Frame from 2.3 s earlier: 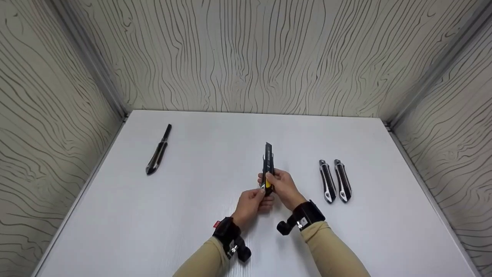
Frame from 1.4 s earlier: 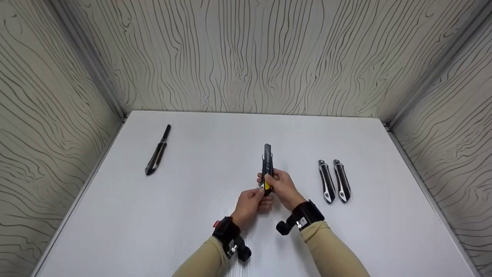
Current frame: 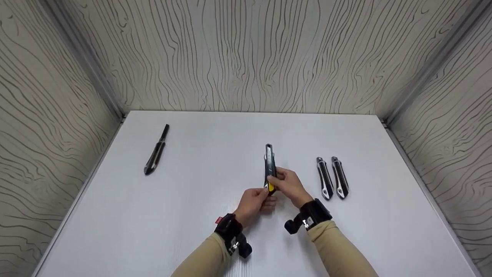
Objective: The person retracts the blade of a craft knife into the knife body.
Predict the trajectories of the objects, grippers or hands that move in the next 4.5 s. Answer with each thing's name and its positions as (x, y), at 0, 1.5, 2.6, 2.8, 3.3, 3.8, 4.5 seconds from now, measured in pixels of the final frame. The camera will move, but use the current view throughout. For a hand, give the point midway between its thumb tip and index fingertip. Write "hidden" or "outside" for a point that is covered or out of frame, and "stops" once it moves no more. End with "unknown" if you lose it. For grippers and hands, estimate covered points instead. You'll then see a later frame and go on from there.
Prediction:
black and yellow craft knife: (271, 169) (304, 180) (308, 180) stops
left hand: (277, 198) (289, 201) (273, 192) (261, 184) (202, 173) (155, 176) (160, 173)
right hand: (274, 180) (310, 190) (314, 184) (302, 182) (265, 184) (248, 184) (249, 177)

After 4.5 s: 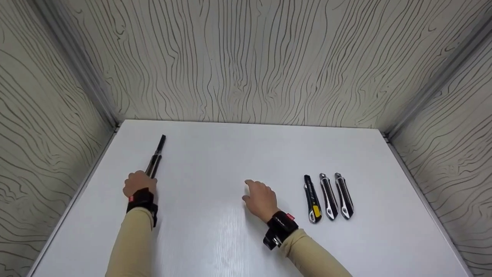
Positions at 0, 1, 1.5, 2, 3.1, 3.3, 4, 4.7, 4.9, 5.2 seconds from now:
silver and black craft knife: (155, 165) (179, 163) (221, 171) (262, 184) (271, 193) (271, 196) stops
left hand: (156, 188) (182, 187) (222, 192) (261, 206) (274, 218) (273, 219) (277, 223) stops
right hand: (251, 195) (263, 200) (277, 199) (277, 189) stops

